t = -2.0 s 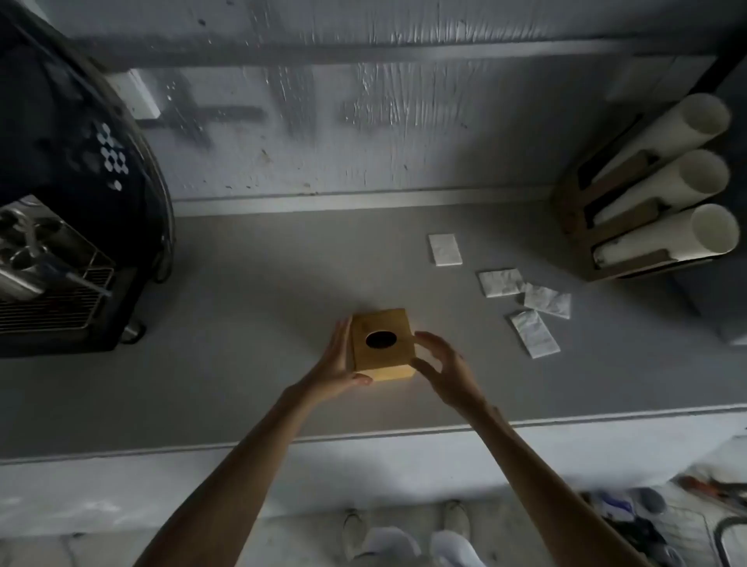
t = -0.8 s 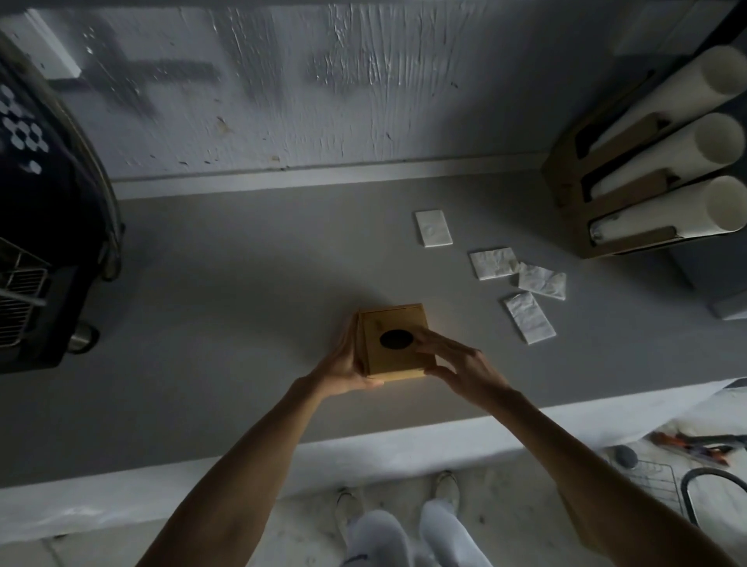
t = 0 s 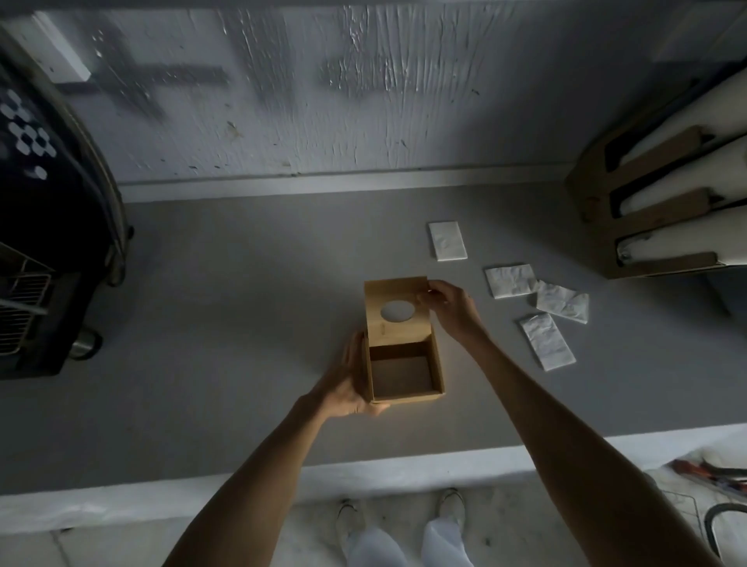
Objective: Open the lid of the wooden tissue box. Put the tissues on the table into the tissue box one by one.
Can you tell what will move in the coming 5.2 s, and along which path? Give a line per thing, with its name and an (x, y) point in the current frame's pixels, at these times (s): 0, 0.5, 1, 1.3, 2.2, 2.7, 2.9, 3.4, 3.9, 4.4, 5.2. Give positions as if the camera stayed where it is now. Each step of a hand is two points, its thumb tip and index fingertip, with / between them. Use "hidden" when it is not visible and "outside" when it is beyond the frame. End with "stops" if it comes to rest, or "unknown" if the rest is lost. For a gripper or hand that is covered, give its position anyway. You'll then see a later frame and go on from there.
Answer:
folded white tissue: (447, 241) (447, 241) (444, 242) (452, 243) (461, 292) (394, 375) (398, 363) (387, 377) (384, 382) (395, 366) (401, 377)
left hand: (388, 406)/(378, 341) (387, 411)/(368, 340) (390, 406)/(364, 342) (391, 406)/(366, 341) (391, 404)/(363, 343) (389, 406)/(367, 339) (388, 407)/(365, 336) (391, 401)/(367, 340) stops
right hand: (420, 295)/(415, 292) (462, 270)/(458, 272) (452, 259)/(464, 257) (456, 256)/(470, 253) (469, 305)/(460, 293) (413, 363)/(401, 349) (415, 360)/(407, 346) (399, 382)/(392, 356) (380, 370)/(381, 369) (385, 377)/(382, 385) (502, 337)/(495, 342)

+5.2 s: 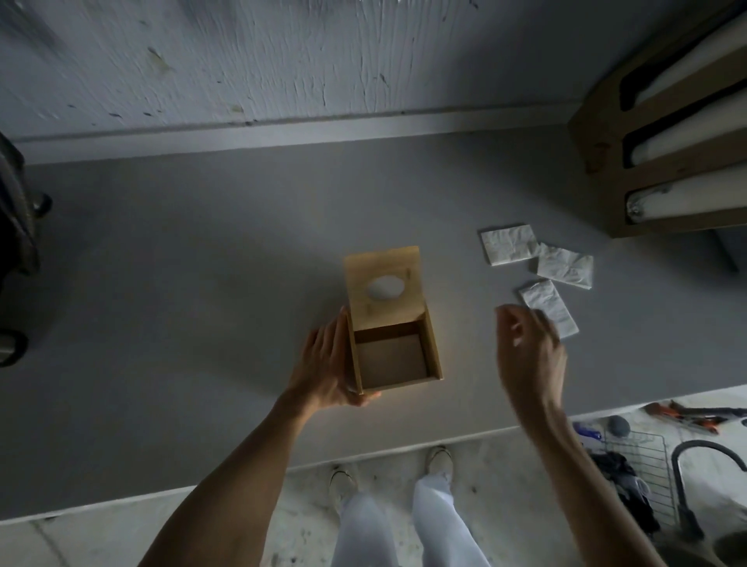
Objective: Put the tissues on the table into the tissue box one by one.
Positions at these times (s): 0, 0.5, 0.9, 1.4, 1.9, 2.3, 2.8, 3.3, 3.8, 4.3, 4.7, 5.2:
folded white tissue: (552, 307) (532, 295) (548, 315) (493, 303) (382, 361) (371, 363) (364, 360) (371, 353) (383, 348) (391, 354) stops
right hand: (506, 313)/(498, 319) (532, 315)/(545, 309) (560, 318)/(549, 311) (502, 299)/(495, 285) (385, 349)/(375, 341) (382, 354)/(381, 347) (360, 350)/(365, 354) (364, 356)/(364, 349) (349, 367)/(372, 363) (361, 371)/(369, 368) (495, 241)/(499, 244) (493, 247)/(499, 238)

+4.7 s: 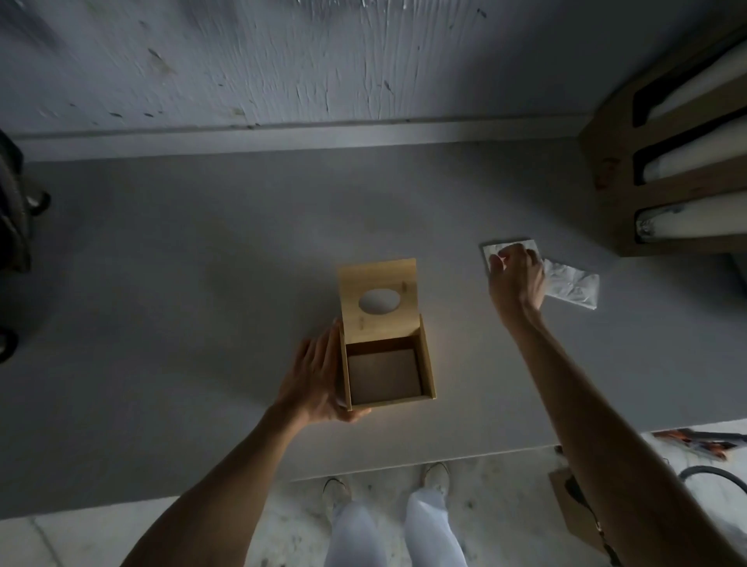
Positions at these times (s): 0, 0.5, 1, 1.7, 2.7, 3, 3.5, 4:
folded white tissue: (509, 253) (511, 258) (493, 336) (481, 343) (375, 376) (369, 371) (364, 375) (361, 371)
right hand: (499, 257)/(503, 260) (497, 262)/(504, 253) (526, 355)/(526, 347) (493, 336)/(496, 332) (384, 371)/(376, 359) (376, 371)/(369, 355) (368, 369)/(368, 366) (351, 374)/(351, 366)

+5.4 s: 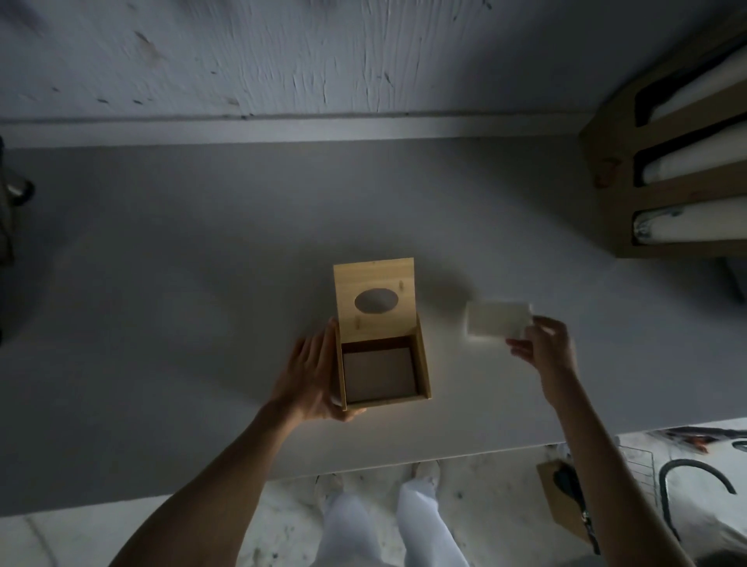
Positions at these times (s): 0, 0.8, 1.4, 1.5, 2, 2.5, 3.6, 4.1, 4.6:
folded white tissue: (498, 320) (478, 341) (374, 377) (372, 376) (364, 376) (356, 376) (373, 369) (376, 368) (379, 382)
left hand: (365, 405)/(332, 339) (364, 403)/(333, 332) (366, 402)/(333, 330) (366, 400)/(332, 334) (367, 401)/(333, 333) (367, 402)/(335, 332) (368, 406)/(337, 322) (370, 409)/(337, 318) (341, 403)/(327, 329)
right hand: (529, 329)/(526, 320) (491, 334)/(493, 327) (381, 364)/(378, 352) (378, 364)/(373, 352) (374, 371)/(368, 355) (360, 370)/(361, 360) (326, 398)/(361, 407) (332, 394)/(362, 387) (399, 371)/(388, 371)

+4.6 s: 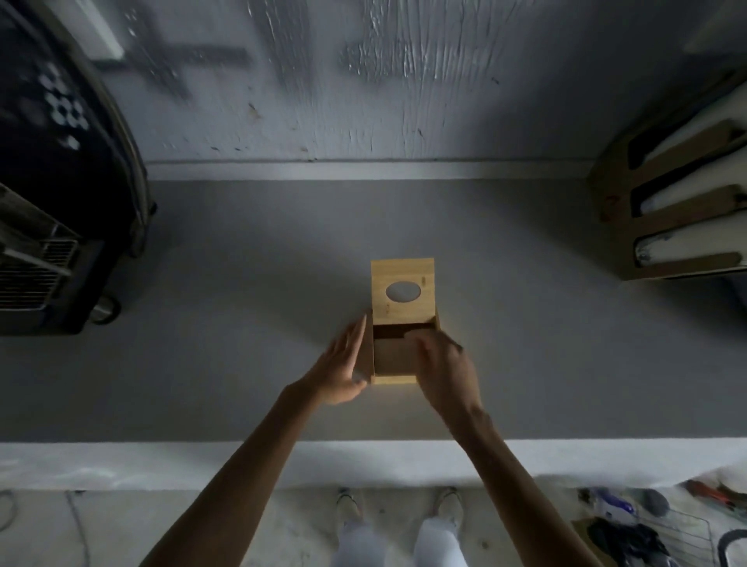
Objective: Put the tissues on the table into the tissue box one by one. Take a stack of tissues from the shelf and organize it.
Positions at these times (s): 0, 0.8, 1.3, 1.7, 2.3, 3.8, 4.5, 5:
wooden tissue box with hinged lid: (404, 324) (405, 325) (406, 338) (407, 344) (408, 344) (406, 335) hidden hidden
left hand: (369, 378)/(363, 314) (373, 320)/(379, 297) (369, 327)/(377, 312) (361, 313)/(374, 315) (383, 313)/(384, 307) (377, 316)/(372, 303) unknown
right hand: (419, 341)/(410, 342) (432, 312)/(428, 296) (439, 328)/(431, 312) (451, 306)/(432, 306) (441, 300)/(409, 319) (433, 317)/(425, 321) unknown

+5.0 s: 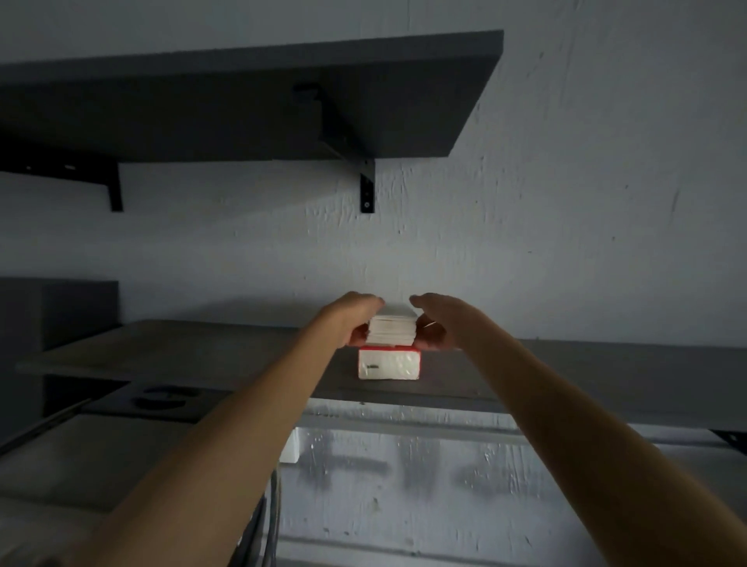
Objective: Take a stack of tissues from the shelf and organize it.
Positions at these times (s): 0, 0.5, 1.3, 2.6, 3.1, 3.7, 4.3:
stack of white tissues: (391, 329) (383, 328) (388, 281) outside outside outside outside
left hand: (380, 302)/(380, 317) (368, 320)/(369, 317) (376, 291)/(372, 294) outside outside outside outside
right hand: (410, 302)/(413, 328) (386, 311)/(397, 325) (403, 279)/(401, 264) outside outside outside outside

